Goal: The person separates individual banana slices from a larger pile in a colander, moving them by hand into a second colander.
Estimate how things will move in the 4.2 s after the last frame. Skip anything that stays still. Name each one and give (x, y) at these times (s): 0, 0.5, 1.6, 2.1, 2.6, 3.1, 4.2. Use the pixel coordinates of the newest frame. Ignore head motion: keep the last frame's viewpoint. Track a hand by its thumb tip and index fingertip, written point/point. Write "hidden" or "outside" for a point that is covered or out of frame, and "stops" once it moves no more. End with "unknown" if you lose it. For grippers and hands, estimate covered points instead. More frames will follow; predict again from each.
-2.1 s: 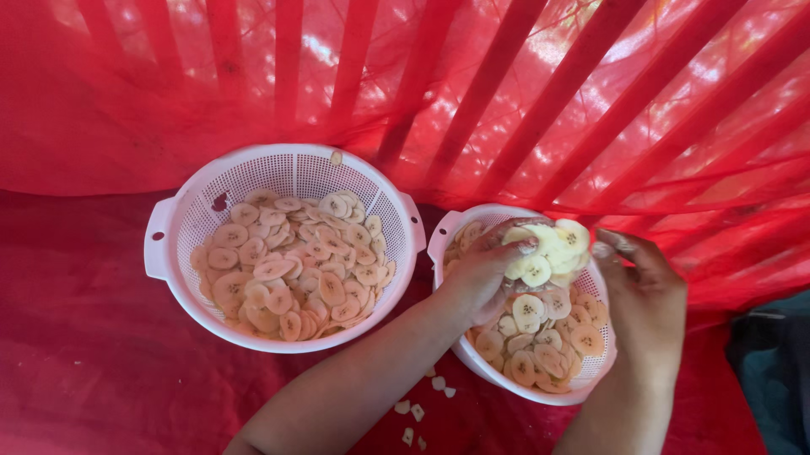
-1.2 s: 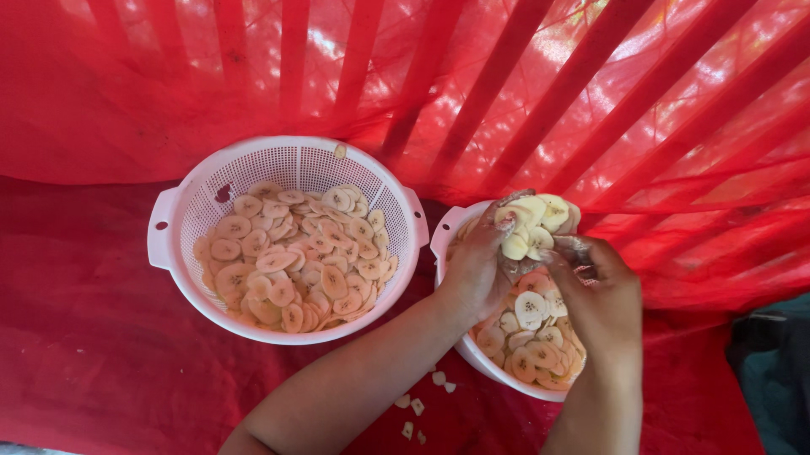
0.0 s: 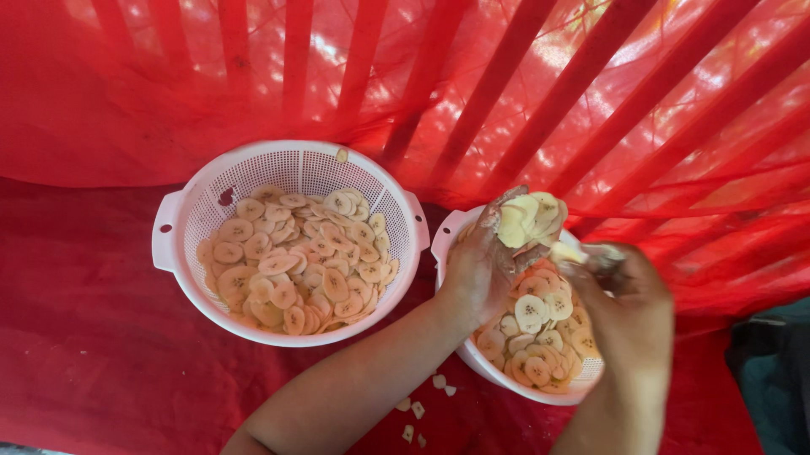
bunch of banana slices: (529, 220) (549, 246) (554, 249) (551, 244) (543, 250) (548, 237) (552, 235)
left hand: (496, 211)/(523, 192) (550, 260)/(569, 226) (556, 260)/(565, 229) (547, 259)/(549, 222) (550, 274)/(569, 238) (540, 262)/(552, 220) (508, 216)/(555, 219)
right hand: (572, 269)/(586, 252) (558, 263)/(572, 231) (583, 274)/(576, 255) (641, 274)/(634, 251) (558, 271)/(562, 246) (556, 277)/(565, 258) (539, 267)/(547, 245)

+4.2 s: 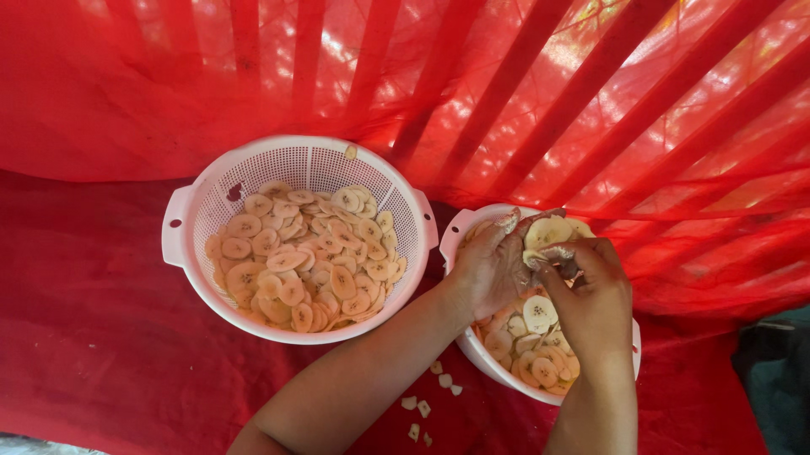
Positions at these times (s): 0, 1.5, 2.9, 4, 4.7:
bunch of banana slices: (554, 236) (553, 242) (559, 252) (553, 256) (548, 248)
left hand: (511, 217)/(557, 220) (538, 258)/(561, 218) (541, 258)/(558, 228) (550, 259)/(557, 232) (536, 255)/(549, 221)
right hand: (541, 268)/(550, 246) (621, 253)/(630, 248) (624, 251)/(637, 244) (635, 252)/(640, 239) (631, 260)/(652, 241)

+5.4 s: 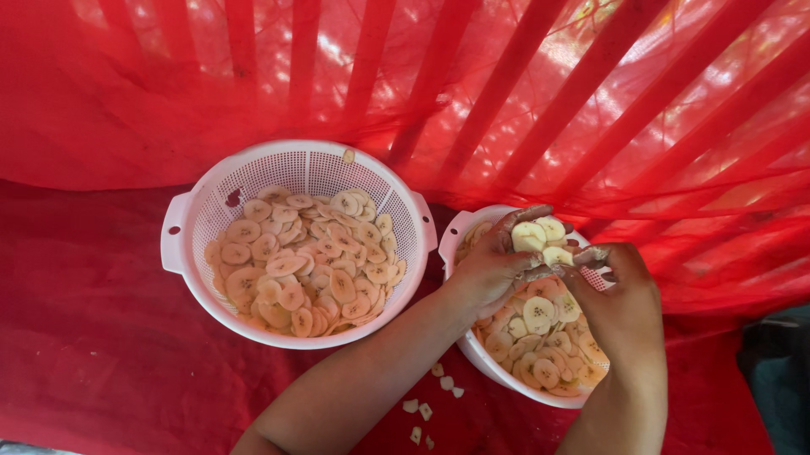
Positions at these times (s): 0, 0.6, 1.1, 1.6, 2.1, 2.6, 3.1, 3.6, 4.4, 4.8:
bunch of banana slices: (543, 240) (547, 245) (550, 253) (535, 235) (532, 228) (548, 233) (552, 246) (542, 241) (539, 244) (544, 259)
left hand: (540, 255)/(548, 212) (550, 257)/(550, 216) (552, 255)/(556, 219) (531, 235)/(535, 207) (502, 214)/(531, 204) (540, 230)/(560, 225) (532, 243)/(556, 221) (524, 240)/(544, 216) (522, 247)/(538, 230) (537, 261)/(548, 244)
right hand: (564, 269)/(583, 260) (610, 250)/(620, 236) (621, 255)/(626, 239) (592, 250)/(600, 231) (635, 243)/(632, 232) (560, 265)/(565, 238) (569, 262)/(569, 246) (589, 262)/(600, 248) (558, 281)/(569, 268) (573, 275)/(583, 248)

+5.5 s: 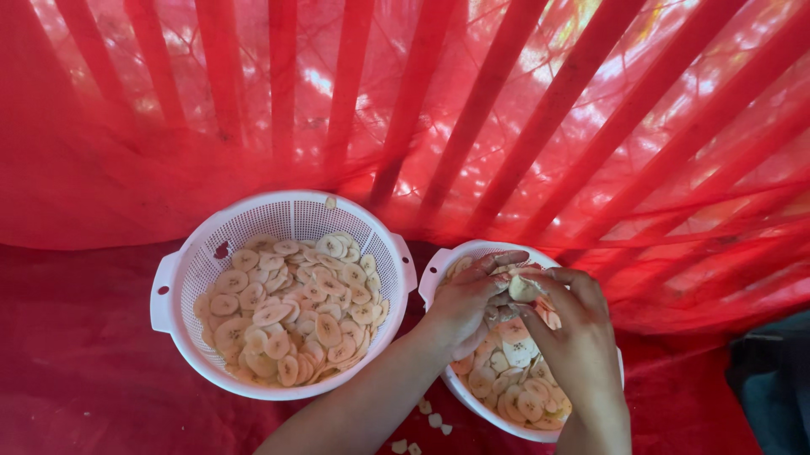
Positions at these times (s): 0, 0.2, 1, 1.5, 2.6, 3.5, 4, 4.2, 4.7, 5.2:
bunch of banana slices: (521, 286) (520, 283) (537, 291) (528, 279) (530, 290) (532, 290) (550, 309) (545, 307) (511, 254) (534, 286)
left hand: (504, 272)/(524, 258) (504, 274)/(524, 258) (541, 311)/(542, 284) (510, 280)/(520, 270) (522, 297)/(533, 254) (526, 294)/(530, 251) (540, 317)/(535, 266) (533, 311)/(534, 262) (496, 261)/(484, 210) (517, 284)/(521, 237)
right hand: (525, 310)/(532, 275) (542, 298)/(546, 280) (571, 292)/(570, 276) (609, 301)/(617, 288) (541, 314)/(551, 284) (560, 306)/(565, 284) (568, 318)/(573, 286) (558, 311)/(559, 292) (500, 378)/(492, 355) (555, 320)/(584, 287)

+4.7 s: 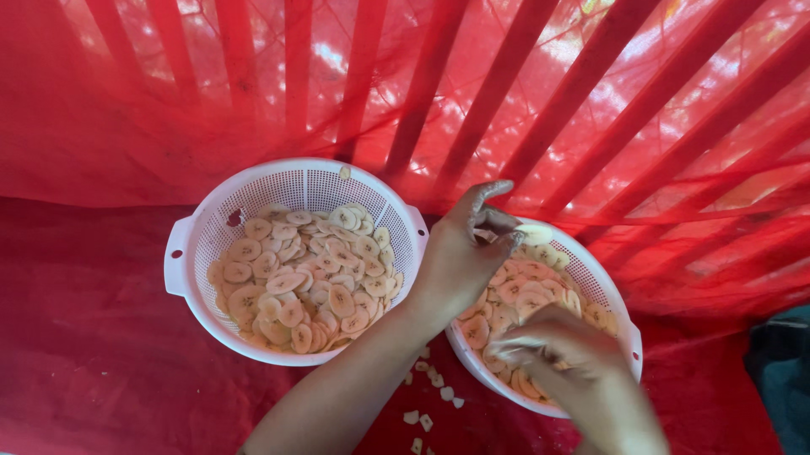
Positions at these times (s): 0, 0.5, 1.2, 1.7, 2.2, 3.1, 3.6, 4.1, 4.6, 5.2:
bunch of banana slices: (532, 234) (554, 267) hidden hidden hidden hidden hidden hidden hidden hidden
bunch of banana slices: hidden hidden hidden hidden hidden (281, 314) (293, 304) (286, 272) (442, 198) (544, 236)
left hand: (515, 241)/(504, 188) (536, 265)/(542, 216) (329, 261)/(327, 248) (298, 289)/(303, 256) (281, 311)/(298, 272) (256, 340)/(299, 305) (278, 326)/(300, 284) (296, 268)/(297, 235) (430, 184)/(439, 173) (523, 225)/(537, 222)
right hand: (515, 360)/(508, 337) (576, 303)/(607, 269) (658, 292)/(665, 282) (642, 293)/(646, 281) (640, 295)/(646, 283) (619, 298)/(619, 278) (614, 294)/(615, 273) (606, 294)/(608, 275) (539, 270)/(540, 244) (587, 247)/(600, 215)

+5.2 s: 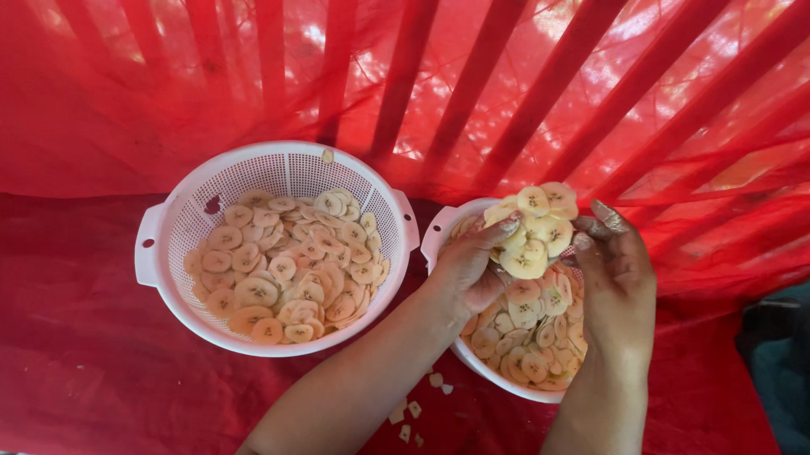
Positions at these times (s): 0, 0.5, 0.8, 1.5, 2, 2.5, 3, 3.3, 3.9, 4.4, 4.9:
bunch of banana slices: (534, 227) (523, 213) (521, 218) (541, 237) (537, 247) (532, 248) (532, 237) (533, 237) (540, 248) (539, 245) (545, 251)
left hand: (512, 216)/(526, 213) (511, 213)/(513, 195) (507, 214)/(511, 196) (532, 237)/(537, 213) (537, 246)/(540, 221) (534, 243)/(539, 218) (522, 230)/(527, 213) (523, 231)/(526, 211) (535, 243)/(538, 220) (527, 243)/(533, 218) (535, 246)/(537, 227)
right hand: (578, 239)/(592, 206) (525, 254)/(540, 227) (558, 253)/(570, 234) (578, 252)/(601, 220) (558, 255)/(582, 239) (556, 253)/(577, 229) (605, 261)/(612, 244) (624, 292)/(631, 268) (586, 246)/(592, 226) (628, 256)/(640, 239) (603, 250)/(604, 228)

